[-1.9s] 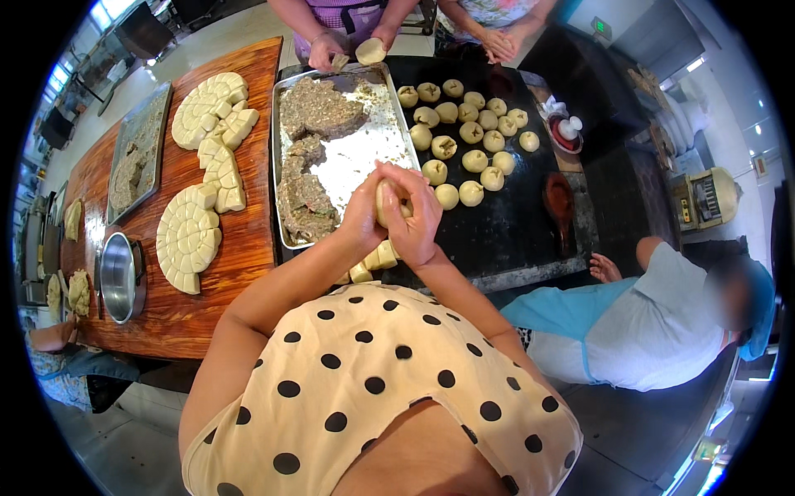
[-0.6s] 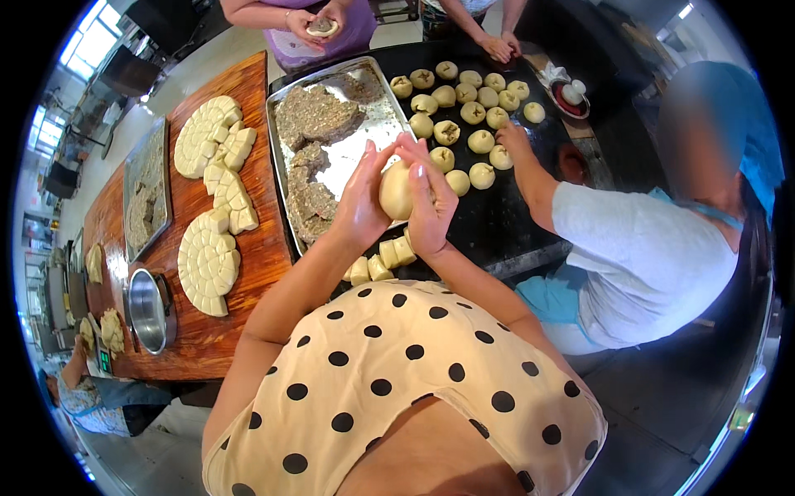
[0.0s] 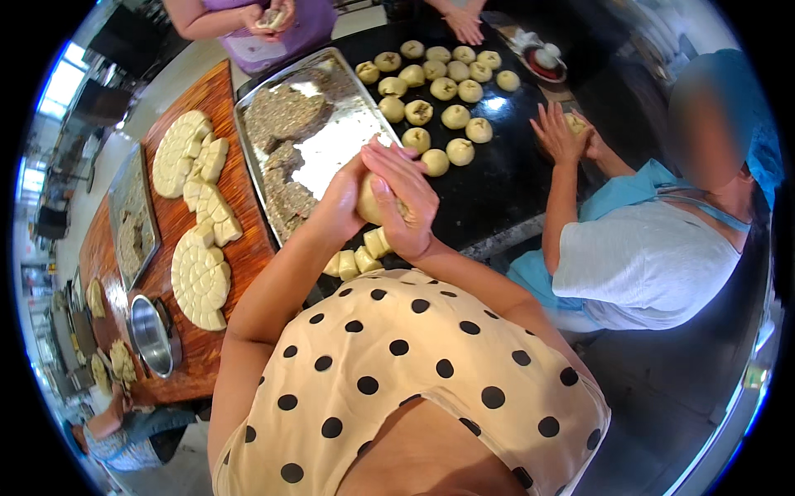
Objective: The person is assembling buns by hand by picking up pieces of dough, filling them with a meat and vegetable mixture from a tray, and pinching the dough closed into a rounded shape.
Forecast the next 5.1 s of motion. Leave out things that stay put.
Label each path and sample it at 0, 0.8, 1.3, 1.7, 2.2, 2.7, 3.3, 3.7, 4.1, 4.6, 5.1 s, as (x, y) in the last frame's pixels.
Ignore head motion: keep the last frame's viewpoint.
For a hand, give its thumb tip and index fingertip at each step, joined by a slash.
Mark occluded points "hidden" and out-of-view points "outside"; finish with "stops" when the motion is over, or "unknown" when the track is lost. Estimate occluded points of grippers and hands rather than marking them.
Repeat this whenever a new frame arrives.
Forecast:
round filled dough bun: (376, 198) (403, 192) (423, 211) (445, 147) (500, 101) stops
pale dough piece: (386, 238) (386, 238) (386, 238) (386, 238) (386, 238) (418, 225) (452, 228) (449, 224) (444, 226) stops
left hand: (367, 138)/(405, 147) (386, 143)/(416, 159) (398, 182)/(418, 187) (402, 149)/(418, 153) (368, 230)/(377, 236) (406, 251)/(412, 256) (428, 248)/(432, 248) (439, 253)/(440, 250) (424, 241)/(428, 240) (413, 260)/(421, 260) (405, 261)/(413, 264)
right hand: (379, 176)/(372, 156) (388, 194)/(400, 157) (417, 183)/(415, 179) (459, 124)/(451, 126) (501, 108)/(506, 102) (422, 245)/(414, 213) (453, 208)/(471, 204) (433, 209)/(454, 189) (433, 203)/(456, 183) (440, 197)/(461, 178) (439, 213)/(455, 190)

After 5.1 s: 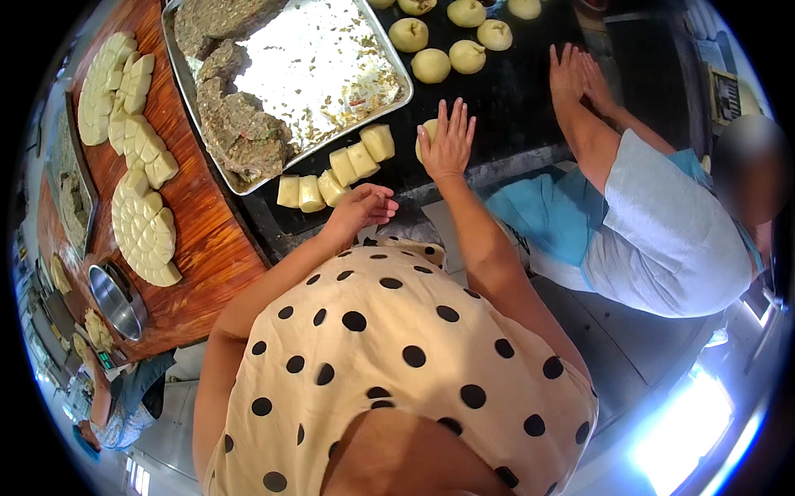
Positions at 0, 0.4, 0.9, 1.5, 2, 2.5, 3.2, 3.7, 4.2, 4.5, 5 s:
pale dough piece: (434, 141) (442, 143) (364, 174) (273, 234) (265, 232) (268, 232) (273, 224) (275, 202) (274, 150) (282, 127) (309, 102)
portion of meat and vegetable filling: hidden hidden hidden hidden hidden (269, 120) (320, 96) (328, 99) (292, 124) (300, 113) (323, 93)
left hand: (382, 193)/(391, 194) (370, 185)/(381, 188) (336, 143)/(367, 145) (272, 218)/(292, 209) (265, 218)/(285, 207) (267, 216)/(288, 205) (269, 208)/(289, 197) (275, 184)/(294, 173) (260, 113)/(291, 101) (278, 99)/(294, 88) (297, 80)/(310, 61)
right hand: (427, 127)/(451, 102) (462, 130)/(473, 127) (386, 169)/(395, 155) (276, 169)/(265, 158) (267, 175)/(254, 173) (266, 138)/(274, 98) (315, 106)/(321, 82) (321, 106)/(326, 79) (295, 139)/(283, 99) (311, 95)/(307, 64) (345, 49)/(321, 56)

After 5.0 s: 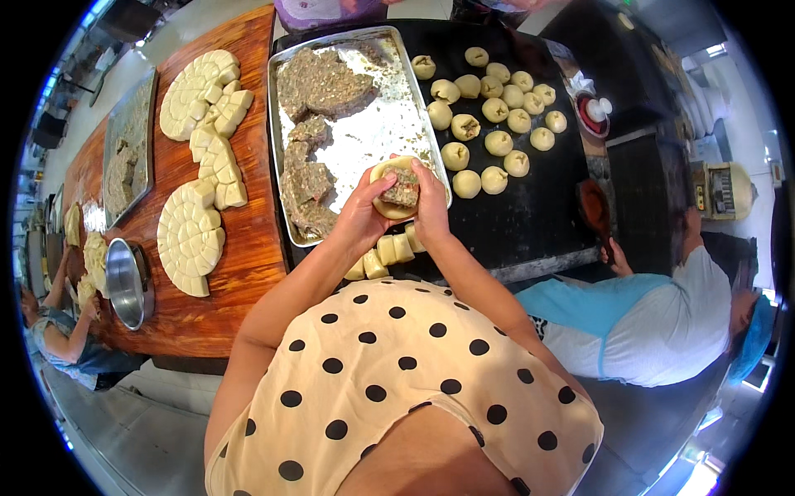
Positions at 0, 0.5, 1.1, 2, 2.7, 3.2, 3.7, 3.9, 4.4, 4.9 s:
pale dough piece: (396, 190) (407, 209) (418, 215) (359, 194) (380, 178) (379, 173) (372, 181) (378, 171) stops
portion of meat and vegetable filling: (399, 187) (412, 208) (418, 215) hidden (381, 177) (376, 179) (370, 182) (373, 177) (383, 166) hidden
left hand: (390, 173)/(395, 161) (405, 189)/(413, 183) (416, 199)/(426, 197) (348, 158)/(368, 171) (369, 134)/(382, 158) (365, 152)/(380, 157) (364, 148)/(380, 156) (363, 147)/(386, 155) (354, 141)/(386, 147) (358, 150)/(366, 154)
right hand: (420, 160)/(399, 160) (423, 178)/(409, 176) (436, 179)/(407, 186) (375, 170)/(367, 170) (393, 146)/(382, 152) (375, 158)/(386, 151) (385, 167)/(375, 158) (379, 167)/(375, 154) (399, 156)/(392, 144) (369, 163)/(364, 153)

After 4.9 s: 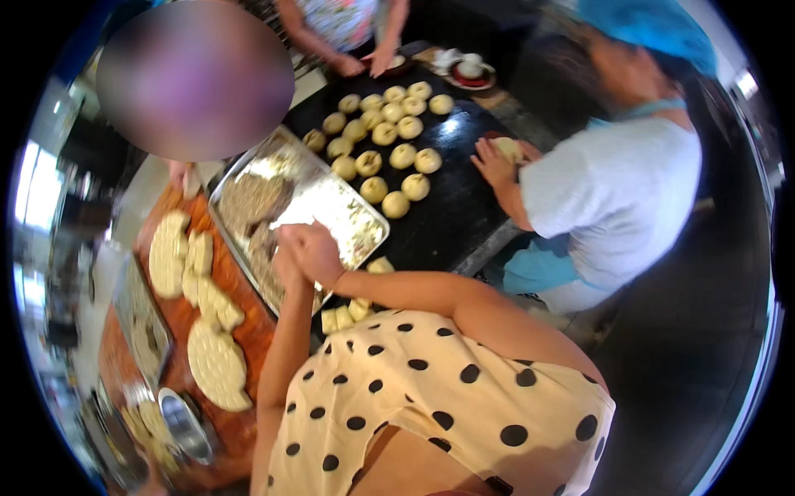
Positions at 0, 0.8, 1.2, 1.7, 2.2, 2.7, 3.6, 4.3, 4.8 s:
pale dough piece: (305, 233) (299, 236) (297, 246) (312, 247) (329, 238) (323, 235) (328, 239) (349, 237) (337, 241)
portion of meat and vegetable filling: hidden hidden (296, 244) (312, 246) (317, 240) (322, 233) (328, 239) (349, 226) (341, 239)
left hand: (286, 230)/(299, 231) (287, 232)/(299, 230) (276, 237)/(293, 225) (289, 228)/(313, 223) (310, 225)/(330, 218) (290, 210)/(318, 206) (324, 232)/(330, 213) (322, 215)/(338, 204) (271, 212)/(317, 191)
right hand: (289, 233)/(286, 229) (303, 226)/(295, 201) (300, 226)/(293, 214) (312, 216)/(301, 219) (324, 214)/(320, 196) (316, 266)/(314, 196) (324, 267)/(315, 197) (332, 240)/(324, 206) (319, 248)/(320, 225)

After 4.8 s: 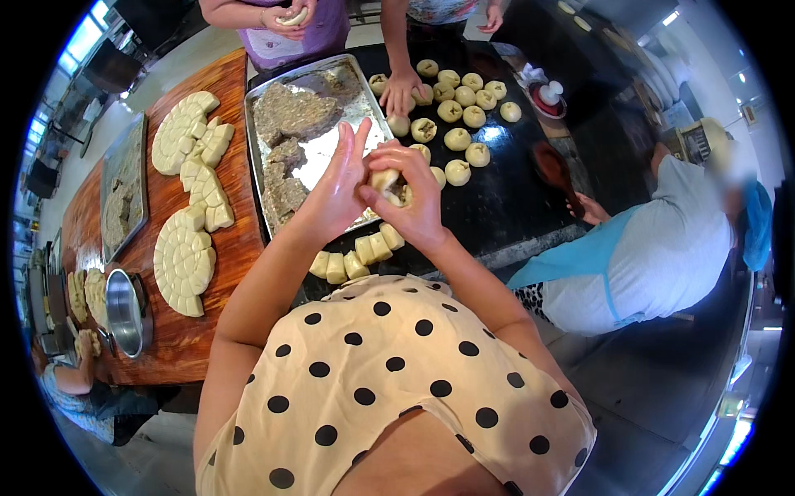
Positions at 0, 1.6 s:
left hand: (340, 124)/(386, 129) (357, 132)/(406, 148)
right hand: (369, 184)/(382, 162) (368, 204)/(374, 169)

